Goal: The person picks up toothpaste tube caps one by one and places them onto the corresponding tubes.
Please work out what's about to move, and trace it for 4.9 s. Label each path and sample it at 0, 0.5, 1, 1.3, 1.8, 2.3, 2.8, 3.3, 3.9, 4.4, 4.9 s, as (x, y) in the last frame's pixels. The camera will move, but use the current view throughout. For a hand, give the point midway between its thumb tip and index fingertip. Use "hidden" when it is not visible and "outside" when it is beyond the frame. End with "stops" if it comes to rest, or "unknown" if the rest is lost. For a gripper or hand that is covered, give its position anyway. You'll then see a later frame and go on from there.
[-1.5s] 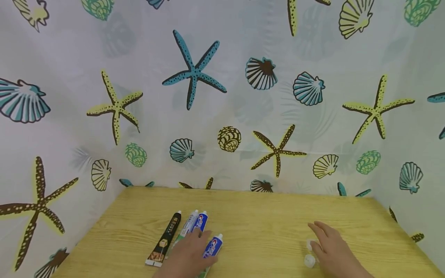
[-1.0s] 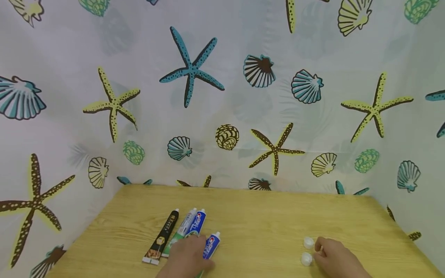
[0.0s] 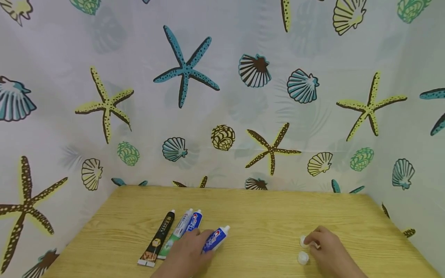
blue and green Crest toothpaste tube: (207, 245) (219, 231) (236, 230) (238, 234) (242, 241) (240, 235) (245, 231) stops
small white toothpaste cap: (314, 245) (293, 230) (272, 226) (263, 229) (266, 231) (266, 230) (270, 226) (271, 225) stops
left hand: (206, 232) (214, 221) (229, 221) (231, 224) (233, 231) (229, 228) stops
right hand: (288, 234) (271, 219) (255, 214) (250, 217) (250, 217) (251, 216) (254, 213) (256, 213) stops

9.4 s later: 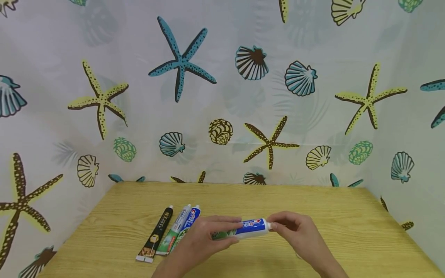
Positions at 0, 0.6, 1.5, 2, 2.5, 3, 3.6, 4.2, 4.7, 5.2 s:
blue and green Crest toothpaste tube: (241, 229) (242, 229) (243, 223) (244, 217) (246, 212) (246, 215) (246, 217) stops
small white toothpaste cap: (269, 226) (270, 225) (276, 219) (277, 215) (274, 214) (272, 216) stops
left hand: (228, 222) (228, 221) (224, 219) (222, 215) (225, 209) (226, 209) (226, 212) (223, 202) (209, 196) (195, 200)
right hand: (253, 212) (254, 213) (259, 206) (260, 204) (258, 204) (257, 206) (256, 209) (257, 207) (273, 203) (288, 214)

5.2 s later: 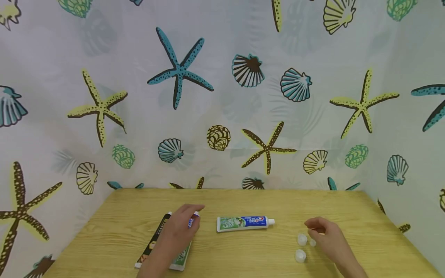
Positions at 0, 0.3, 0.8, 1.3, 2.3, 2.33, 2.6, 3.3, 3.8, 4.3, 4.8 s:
blue and green Crest toothpaste tube: (186, 245) (188, 235) (187, 236) (190, 236) (191, 232) (192, 231) (194, 226) (210, 219) (221, 223) (231, 227) (232, 229)
small white toothpaste cap: (312, 242) (312, 242) (312, 242) (311, 242) (304, 225) (304, 224) (294, 222) (279, 215) (274, 220) (264, 225) (265, 226)
left hand: (193, 205) (189, 215) (182, 226) (181, 231) (185, 224) (185, 223) (189, 216) (203, 210) (209, 216) (216, 220) (217, 224)
right hand: (287, 218) (290, 226) (290, 231) (289, 231) (281, 213) (280, 213) (272, 212) (261, 205) (257, 210) (250, 214) (250, 214)

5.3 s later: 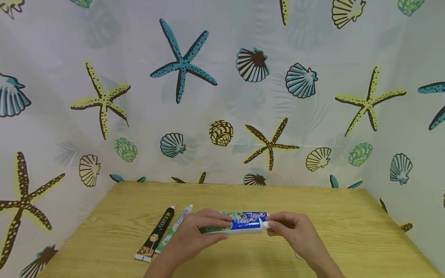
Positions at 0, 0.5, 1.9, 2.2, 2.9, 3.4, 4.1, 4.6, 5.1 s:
blue and green Crest toothpaste tube: (233, 225) (235, 225) (236, 228) (237, 228) (236, 229) (236, 231) (237, 230) (238, 232) (238, 234)
left hand: (217, 221) (219, 219) (220, 222) (220, 221) (220, 222) (222, 225) (223, 225) (223, 226) (222, 229)

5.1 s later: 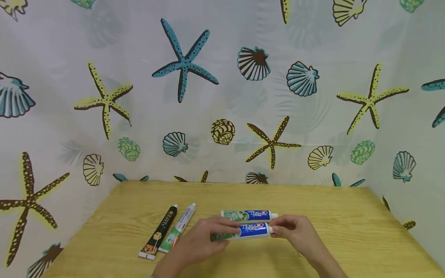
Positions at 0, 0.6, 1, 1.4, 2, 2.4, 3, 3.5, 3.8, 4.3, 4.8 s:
blue and green Crest toothpaste tube: (240, 232) (244, 228) (246, 231) (248, 234) stops
white and green toothpaste tube: (177, 229) (177, 229) (177, 229) (177, 229) (177, 229) (177, 229) (177, 229) (183, 218) (182, 222) (181, 225) (182, 229)
small white toothpaste cap: (270, 229) (273, 227) (275, 231) (277, 234) (278, 237) stops
left hand: (224, 227) (227, 224) (229, 225) (232, 227) (232, 227) (223, 218) (192, 204) (183, 207) (180, 212) stops
right hand: (255, 217) (257, 216) (259, 219) (261, 222) (261, 224) (267, 217) (284, 212) (286, 217) (282, 224) (279, 241) (279, 237)

